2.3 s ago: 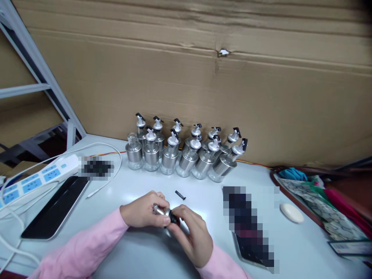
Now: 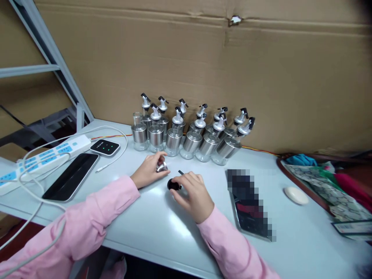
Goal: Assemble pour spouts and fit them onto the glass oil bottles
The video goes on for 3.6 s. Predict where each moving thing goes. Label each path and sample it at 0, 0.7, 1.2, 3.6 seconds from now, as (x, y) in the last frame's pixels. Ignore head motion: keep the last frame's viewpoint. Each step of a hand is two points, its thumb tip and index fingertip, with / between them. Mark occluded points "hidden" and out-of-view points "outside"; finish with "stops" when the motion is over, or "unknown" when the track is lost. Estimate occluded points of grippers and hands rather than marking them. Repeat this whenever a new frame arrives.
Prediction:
black round spout stopper: (173, 184) (164, 195) stops
left hand: (169, 170)/(167, 158) (166, 166)/(172, 154) (170, 192)/(172, 193) (140, 83)/(126, 56)
right hand: (174, 188)/(172, 184) (176, 188)/(165, 182) (186, 193)/(181, 192) (191, 177)/(185, 179)

